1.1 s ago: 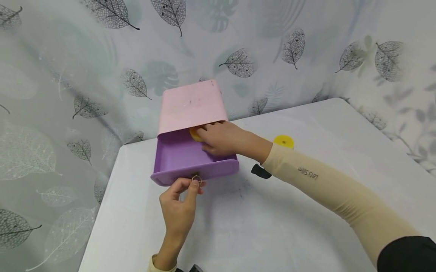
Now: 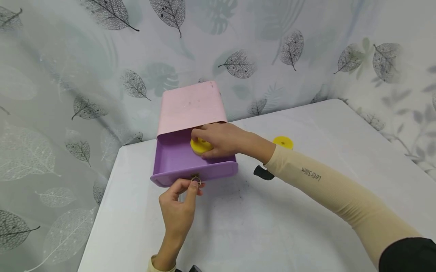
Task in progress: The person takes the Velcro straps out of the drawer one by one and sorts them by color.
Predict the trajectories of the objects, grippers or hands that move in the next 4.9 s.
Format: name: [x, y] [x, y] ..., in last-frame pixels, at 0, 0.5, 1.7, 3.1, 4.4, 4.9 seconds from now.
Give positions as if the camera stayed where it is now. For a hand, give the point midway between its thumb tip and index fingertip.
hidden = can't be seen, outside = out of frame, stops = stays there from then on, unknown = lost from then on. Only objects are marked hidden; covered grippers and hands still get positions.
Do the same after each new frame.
large yellow Velcro roll: [201, 145] [202, 147] [203, 147] [204, 146] [218, 135] [225, 132]
right hand: [201, 150] [202, 152] [202, 151] [203, 150] [216, 139] [222, 136]

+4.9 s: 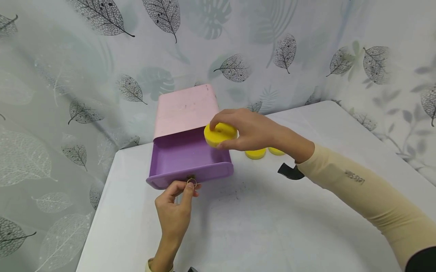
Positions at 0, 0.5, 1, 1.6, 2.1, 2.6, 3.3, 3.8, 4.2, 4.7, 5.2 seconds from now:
large yellow Velcro roll: [220, 134] [232, 129] [246, 124] [265, 121] [276, 120] [286, 122] [291, 128] [295, 132] [297, 135] stops
right hand: [218, 139] [228, 134] [242, 130] [262, 126] [274, 125] [284, 127] [291, 133] [295, 136] [298, 138] [297, 141] [297, 143]

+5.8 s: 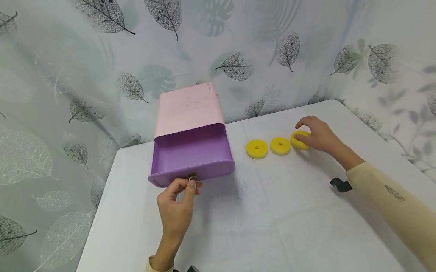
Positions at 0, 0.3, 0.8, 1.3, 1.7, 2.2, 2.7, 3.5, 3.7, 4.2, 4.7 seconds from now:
purple drawer: [191, 159] [191, 155] [191, 150] [190, 145] [189, 139] [189, 135] stops
blue drawer: hidden hidden hidden [203, 151] [203, 151] [203, 151] [203, 151] [193, 151] [191, 152] [188, 158] [191, 163]
left hand: [196, 184] [195, 177] [195, 166] [195, 155] [194, 149] [195, 143] [196, 168] [205, 159] [205, 160] [202, 165] [201, 174]
right hand: [298, 134] [293, 130] [279, 133] [264, 143] [255, 152] [251, 158] [251, 157] [249, 160] [242, 161] [212, 153] [208, 149]

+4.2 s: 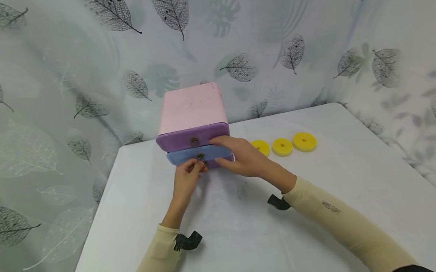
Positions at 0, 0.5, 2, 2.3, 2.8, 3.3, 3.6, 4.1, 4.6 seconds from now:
blue drawer: [198, 154] [202, 159] [195, 168] [198, 169] [195, 175] [202, 170] stops
thick red Velcro roll: hidden hidden [211, 160] [211, 161] [211, 162] [229, 156] [241, 151] [252, 153] [259, 156]
left hand: [205, 164] [204, 173] [203, 195] [204, 197] [202, 199] stops
right hand: [216, 153] [211, 148] [210, 163] [211, 165] [211, 165] [226, 159] [238, 156] [249, 157] [256, 158]

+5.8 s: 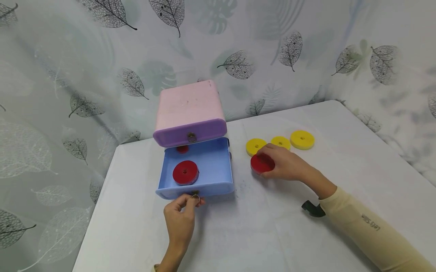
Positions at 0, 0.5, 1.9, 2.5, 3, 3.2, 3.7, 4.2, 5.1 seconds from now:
right hand: [261, 165] [260, 167] [253, 154] [223, 154] [202, 159] [196, 162] [186, 169] [180, 165] [188, 176]

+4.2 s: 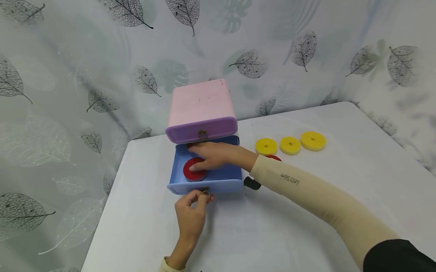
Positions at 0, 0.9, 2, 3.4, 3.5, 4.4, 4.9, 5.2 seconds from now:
wide red Velcro roll: [195, 169] [196, 170] [207, 169] [212, 159] [214, 157] [231, 151] [244, 151] [251, 150]
small red Velcro roll: [192, 147] [198, 151] hidden hidden hidden [212, 156] stops
right hand: [191, 161] [198, 172] [211, 170] [216, 160] [218, 159] [235, 153] [248, 153] [254, 153]

